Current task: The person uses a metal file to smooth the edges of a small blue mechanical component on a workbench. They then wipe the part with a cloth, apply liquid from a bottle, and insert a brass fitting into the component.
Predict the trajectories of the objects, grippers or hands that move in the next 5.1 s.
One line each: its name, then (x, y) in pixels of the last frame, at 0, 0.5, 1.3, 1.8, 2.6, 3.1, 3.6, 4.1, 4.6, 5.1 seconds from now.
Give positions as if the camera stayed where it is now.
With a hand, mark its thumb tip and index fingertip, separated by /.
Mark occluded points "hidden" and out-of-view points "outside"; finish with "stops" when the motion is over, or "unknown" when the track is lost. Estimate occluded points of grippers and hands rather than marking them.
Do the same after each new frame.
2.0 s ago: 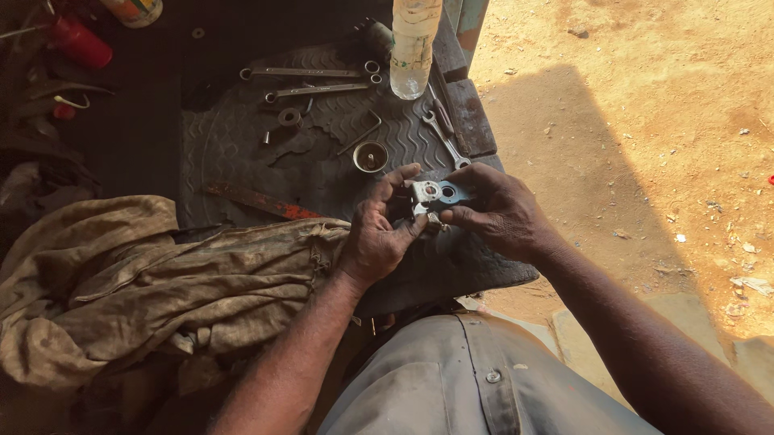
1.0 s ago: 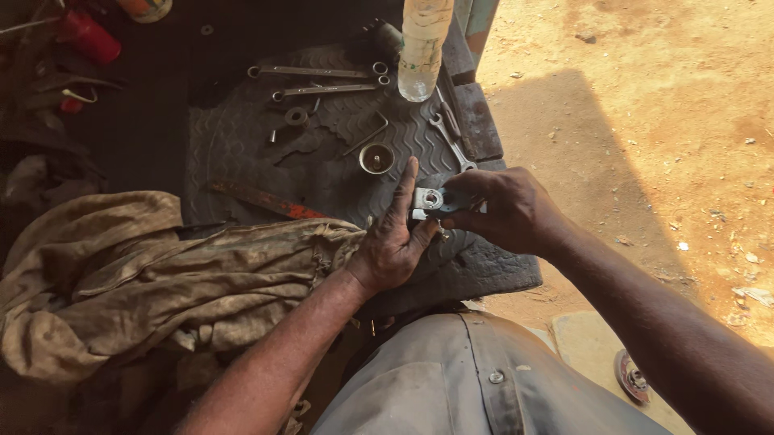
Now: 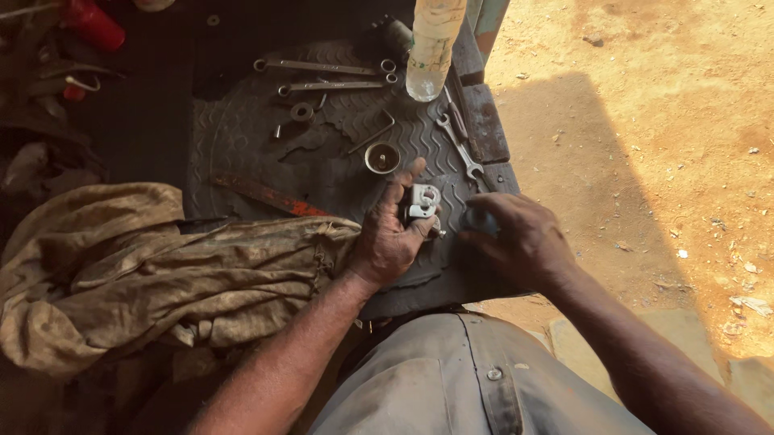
blue solenoid coil: (481, 222) (470, 226) (470, 226) (470, 226) (470, 226) (451, 240) (434, 238) (438, 235) (429, 237) (418, 236)
silver U-shaped metal bracket: (423, 201) (436, 180) (450, 204) (413, 179) (413, 222) (407, 235) (411, 232) stops
round valve fitting with brass stem: (435, 230) (435, 230) (442, 216) (445, 210) (432, 183) stops
left hand: (431, 216)/(420, 161) (448, 205)/(433, 162) (485, 216)/(453, 184) (450, 195)/(422, 161) (433, 246)/(416, 207) (402, 268)/(414, 216) (405, 244)/(413, 214) (405, 241)/(411, 215) (406, 244)/(414, 219) (405, 250)/(417, 217)
right hand: (458, 234)/(467, 202) (435, 252)/(452, 166) (447, 234)/(465, 216) (437, 230)/(454, 202) (446, 238)/(463, 195) (441, 260)/(455, 229) (429, 257)/(440, 223) (436, 256)/(445, 221) (423, 258)/(435, 227) (415, 255)/(430, 218)

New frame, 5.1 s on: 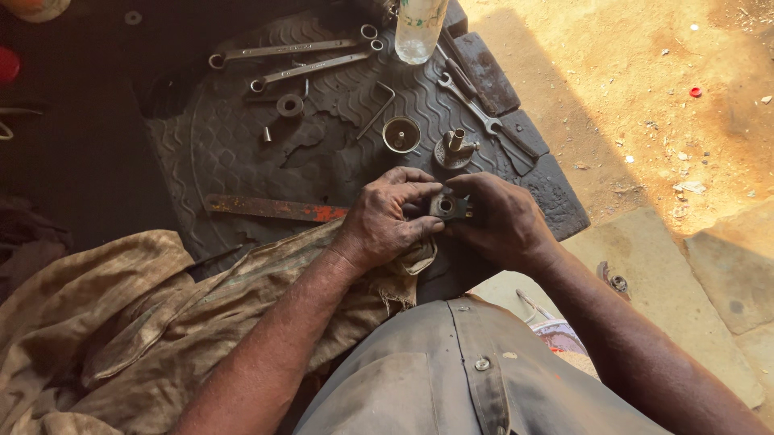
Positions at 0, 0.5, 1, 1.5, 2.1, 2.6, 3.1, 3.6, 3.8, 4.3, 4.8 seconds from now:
blue solenoid coil: (453, 208) (453, 210) (443, 194) (432, 113) (438, 123) (442, 126) (443, 138) (445, 139) (441, 134) (449, 134) (443, 136)
silver U-shaped metal bracket: (443, 207) (442, 206) (432, 196) (419, 121) (424, 129) (428, 133) (430, 144) (456, 144) (451, 138) (464, 139) (460, 140)
round valve fitting with brass stem: (455, 149) (455, 149) (455, 149) (455, 149) (455, 149) (455, 149) (469, 137) (481, 159) (484, 149) (534, 124) (522, 127)
left hand: (439, 226)/(442, 189) (441, 222)/(444, 191) (441, 215)/(434, 178) (434, 120)/(420, 112) (446, 137)/(419, 124) (447, 152)/(431, 119) (451, 153)/(435, 136) (443, 149)/(446, 135) (437, 141)/(440, 126) (455, 149)/(455, 130) (459, 150)/(458, 130)
right hand: (448, 227)/(455, 186) (455, 231)/(439, 179) (467, 212)/(466, 143) (488, 188)/(482, 159) (486, 185)/(482, 158) (462, 177)/(458, 130) (464, 144)/(459, 117) (489, 145)/(461, 138) (490, 162)/(466, 133) (512, 122)/(505, 123) (490, 143)/(498, 125)

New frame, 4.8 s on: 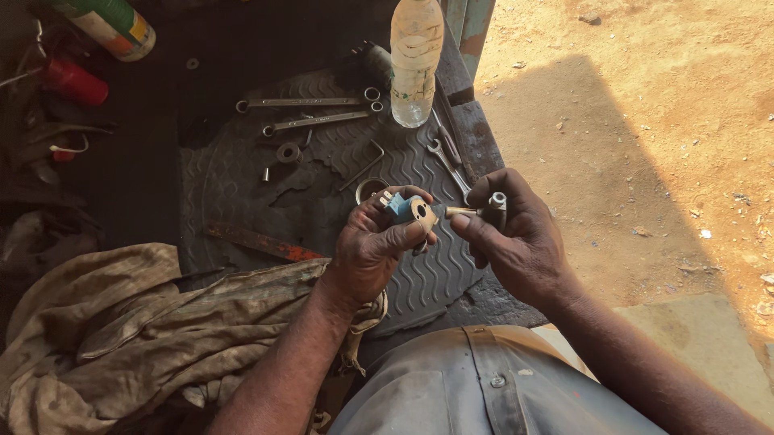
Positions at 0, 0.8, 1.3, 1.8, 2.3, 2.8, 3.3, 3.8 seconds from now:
blue solenoid coil: (403, 209) (420, 232) (407, 237) (391, 228) (398, 230) (408, 235) stops
silver U-shaped metal bracket: (422, 214) (434, 233) (420, 235) (406, 224) (417, 226) stops
round valve fitting with brass stem: (486, 211) (467, 225) (455, 233) (458, 243) (442, 245) stops
left hand: (415, 224)/(427, 202) (438, 251)/(431, 216) (429, 250)/(421, 220) (423, 242)/(412, 210) (421, 246)/(414, 214) (423, 251)/(423, 219) stops
right hand: (457, 220)/(473, 201) (448, 231)/(460, 211) (444, 238)/(456, 216) (436, 245)/(443, 214) (421, 262)/(425, 218) (427, 265)/(429, 222) (420, 270)/(424, 222) (420, 271)/(425, 222)

